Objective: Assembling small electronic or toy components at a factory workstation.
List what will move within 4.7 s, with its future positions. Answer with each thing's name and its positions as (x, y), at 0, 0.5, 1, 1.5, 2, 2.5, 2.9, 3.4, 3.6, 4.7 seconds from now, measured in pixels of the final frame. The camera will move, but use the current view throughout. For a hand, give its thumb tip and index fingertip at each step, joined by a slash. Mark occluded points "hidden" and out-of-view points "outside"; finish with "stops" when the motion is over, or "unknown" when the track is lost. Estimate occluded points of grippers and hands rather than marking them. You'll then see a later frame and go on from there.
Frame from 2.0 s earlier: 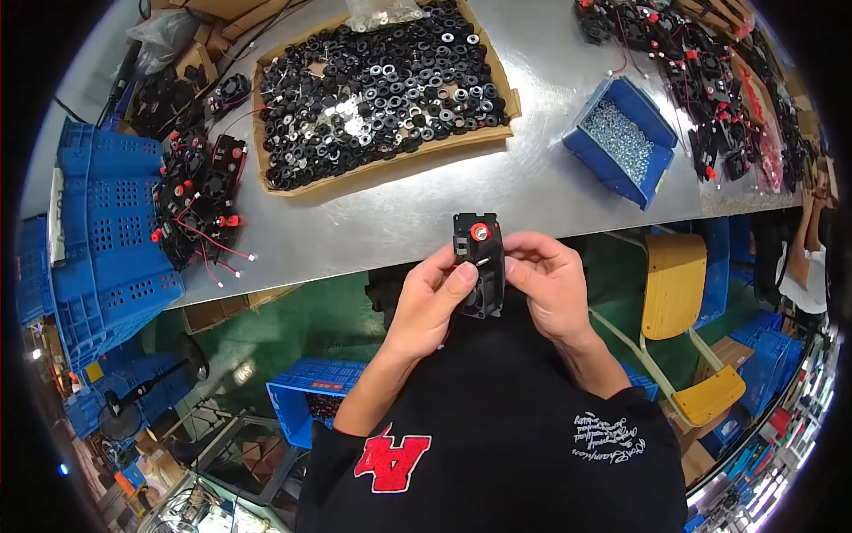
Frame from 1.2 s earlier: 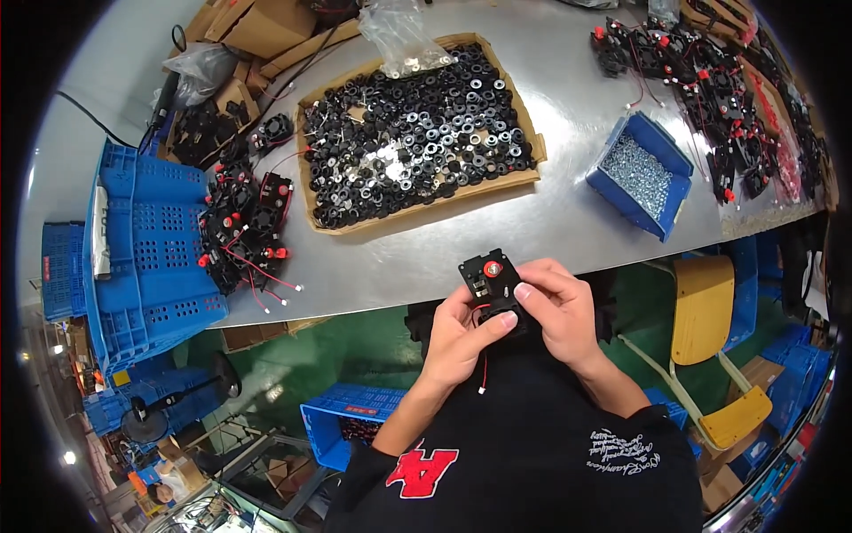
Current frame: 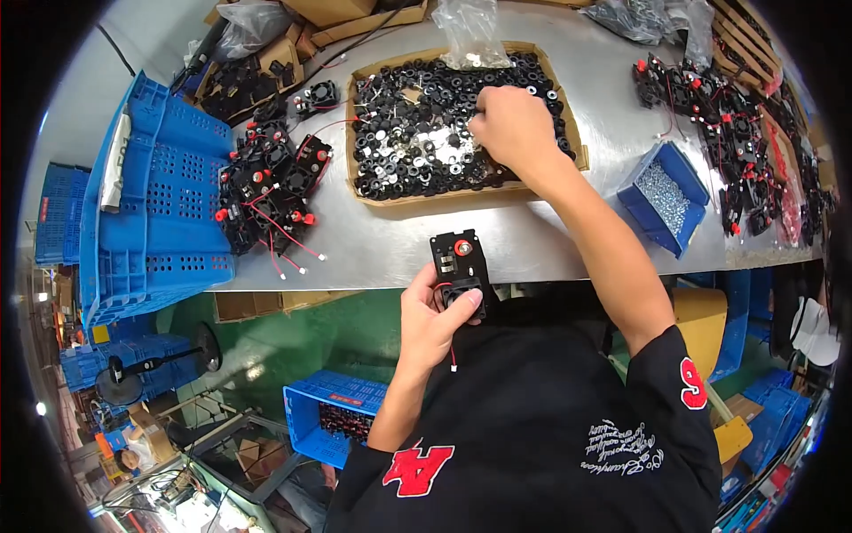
black fan assembly with red terminal: (459, 273) (481, 262) (488, 268) (454, 285) (449, 283) (473, 268) (484, 267) (465, 271) (482, 273) (497, 278)
left hand: (479, 292)/(470, 263) (501, 280)/(486, 252) (506, 292)/(492, 261) (469, 303)/(465, 278) (457, 300)/(459, 278) (489, 288)/(480, 260) (501, 288)/(491, 262) (476, 285)/(473, 266) (494, 286)/(490, 268) (511, 292)/(506, 272)
right hand: (486, 113)/(490, 111) (507, 273)/(501, 258) (515, 275)/(514, 262) (443, 141)/(444, 138) (474, 150)/(473, 144) (499, 276)/(497, 266) (519, 271)/(523, 259) (663, 191)/(662, 177) (665, 184)/(667, 180) (671, 187)/(672, 177)

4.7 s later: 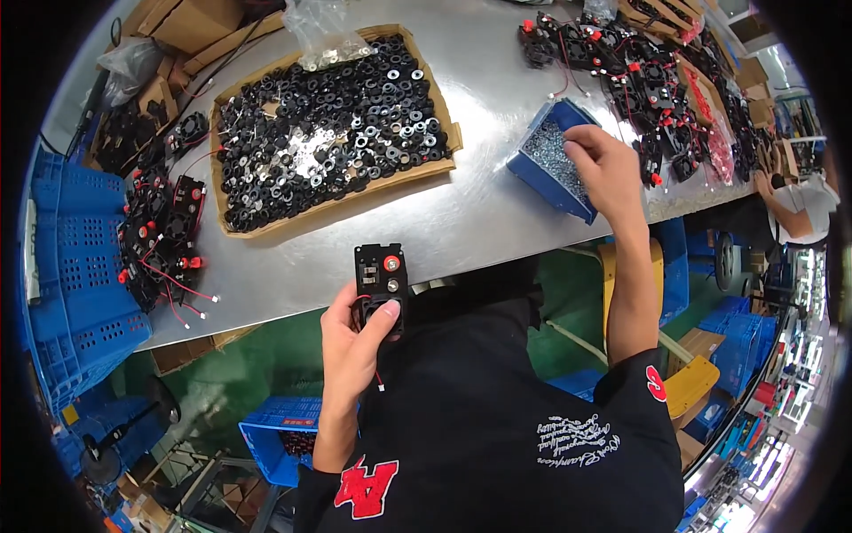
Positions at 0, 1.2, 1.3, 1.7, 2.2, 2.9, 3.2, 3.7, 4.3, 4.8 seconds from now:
black fan assembly with red terminal: (381, 286) (400, 290) (400, 290) (410, 285) (405, 278) (393, 276) (393, 278) (401, 276) (365, 270) (377, 270)
left hand: (397, 300)/(391, 277) (416, 297)/(382, 260) (414, 298)/(381, 261) (417, 289)/(391, 253) (416, 286)/(387, 249) (410, 283)/(377, 248) (409, 286)/(374, 249) (414, 289)/(379, 253) (390, 279)/(359, 259) (401, 275)/(375, 252)
right hand: (573, 148)/(574, 137) (432, 283)/(430, 267) (433, 283)/(430, 268) (439, 273)/(443, 252) (432, 269)/(434, 253) (428, 266)/(424, 253) (423, 272)/(419, 258) (429, 279)/(430, 259) (400, 278)/(403, 263) (414, 275)/(417, 268)

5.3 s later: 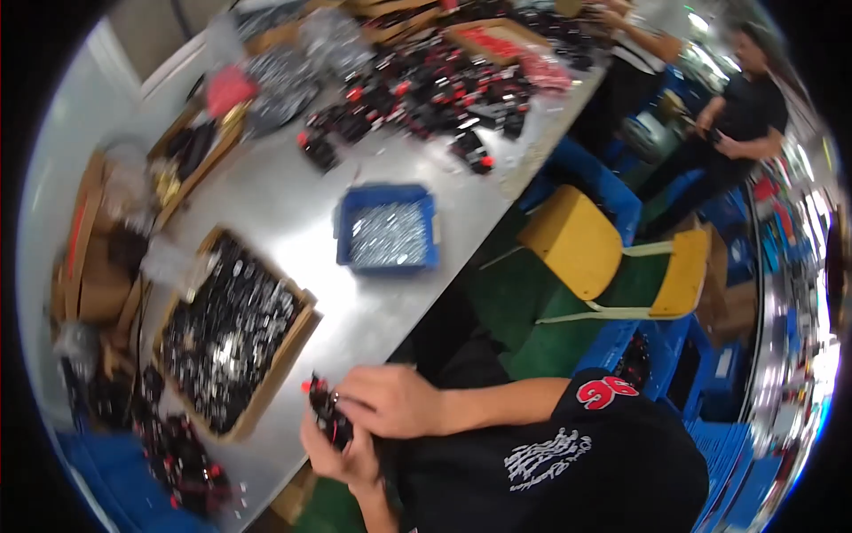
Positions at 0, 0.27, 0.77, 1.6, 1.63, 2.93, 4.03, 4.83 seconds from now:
black fan assembly with red terminal: (329, 413) (341, 399) (331, 405) (341, 405) (341, 407) (341, 398) (333, 424) (335, 432)
left hand: (350, 410)/(312, 397) (357, 398)/(315, 390) (327, 419)/(331, 393) (358, 401)/(314, 400) (357, 402)/(313, 401) (350, 404)/(334, 387) (309, 444)/(339, 400) (313, 447)/(349, 415)
right hand: (352, 408)/(347, 396) (362, 393)/(351, 380) (366, 388)/(353, 375) (353, 403)/(351, 387) (353, 401)/(349, 385) (373, 375)/(356, 368) (367, 373)/(353, 365) (339, 406)/(325, 396)

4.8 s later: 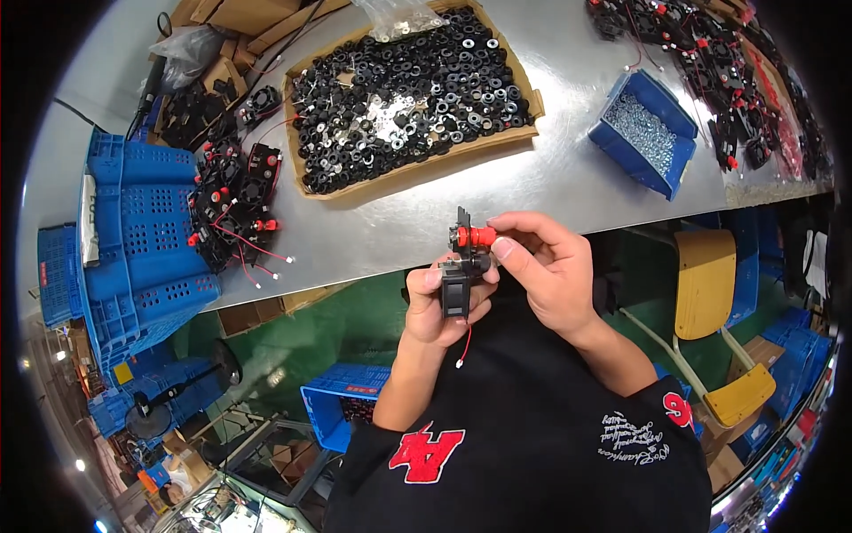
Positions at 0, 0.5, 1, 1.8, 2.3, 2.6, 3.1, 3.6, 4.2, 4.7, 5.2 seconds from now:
black fan assembly with red terminal: (461, 266) (449, 263) (194, 210) (203, 214) stops
black fan assembly with red terminal: (726, 144) (726, 144) (726, 144) (756, 159) (585, 266) (501, 257) (443, 287) (428, 296) (457, 302) (447, 314) (443, 321)
black terminal post with metal screw: hidden hidden hidden hidden hidden hidden hidden (416, 110) (458, 254) (446, 275) (443, 282)
left hand: (427, 268)/(486, 259) (417, 265)/(470, 238) (195, 211)/(177, 217) (412, 255)/(399, 245) (587, 326)/(571, 266) (532, 291)/(485, 227) (451, 277)/(457, 258) (417, 285)/(436, 267) (448, 265)/(457, 240) (440, 282)/(450, 263) (439, 289)/(447, 272)
right hand: (503, 244)/(493, 223) (504, 240)/(495, 215) (538, 260)/(533, 246) (748, 146)/(740, 152) (624, 239)/(600, 255) (538, 221)/(508, 252) (481, 220)/(476, 216) (417, 111)/(428, 102) (465, 257)/(454, 244) (414, 92)/(411, 83) (419, 57)/(418, 53)

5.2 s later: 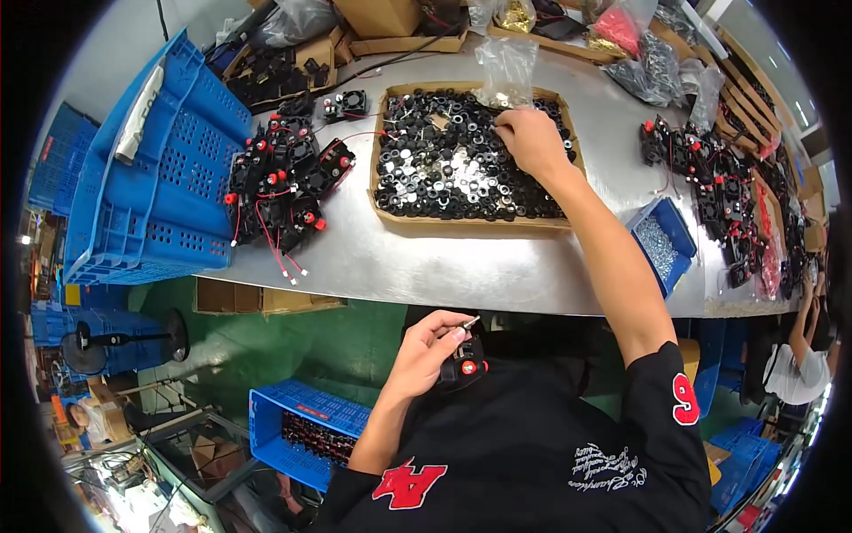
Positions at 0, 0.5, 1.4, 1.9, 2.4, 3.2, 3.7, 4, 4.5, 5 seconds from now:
black fan assembly with red terminal: (463, 360) (462, 357) (459, 357) (461, 357) (462, 358) (461, 356) (465, 355) (473, 356) (489, 360) (497, 372)
black terminal post with metal screw: (467, 326) (464, 324) (464, 323) (464, 323) (464, 324) (465, 320) (467, 319) (476, 314) (498, 316) (514, 329)
left hand: (464, 332)/(472, 319) (461, 329)/(469, 316) (460, 331)/(468, 318) (460, 330)/(468, 318) (462, 329)/(471, 318) (461, 327)/(469, 316) (462, 324)/(470, 312) (471, 323)/(479, 306) (492, 327)/(502, 319) (507, 336)/(511, 334)
right hand: (502, 128)/(501, 123) (480, 125)/(473, 114) (507, 124)/(508, 119) (513, 128)/(511, 122) (531, 144)/(525, 129) (533, 173)/(528, 165) (518, 173)/(513, 167) (525, 173)/(519, 161) (522, 312)/(512, 299) (533, 324)/(521, 313)

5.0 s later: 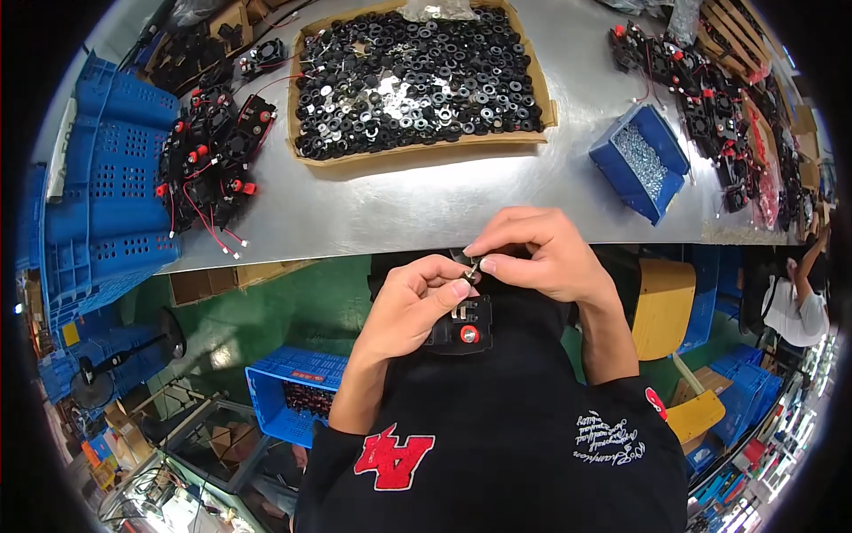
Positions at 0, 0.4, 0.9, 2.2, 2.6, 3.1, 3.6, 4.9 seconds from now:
black fan assembly with red terminal: (461, 322) (472, 297) (463, 269) (470, 265) (451, 262) (428, 284) (425, 275) (446, 246)
black terminal post with metal screw: (473, 270) (475, 248) (505, 271) (474, 265) (455, 261) (431, 278) (430, 270) (461, 251)
left hand: (466, 280)/(473, 276) (466, 250)/(475, 253) (461, 275)/(470, 233) (478, 282)/(476, 241) (455, 276)/(458, 236) (427, 296)/(440, 248) (427, 287)/(437, 248) (464, 265)/(445, 230)
right hand: (494, 263)/(478, 252) (483, 252)/(463, 240) (522, 268)/(509, 244) (501, 271)/(517, 233) (514, 237)/(521, 199) (391, 90)/(386, 86) (397, 86)/(403, 79) (480, 255)/(473, 247)

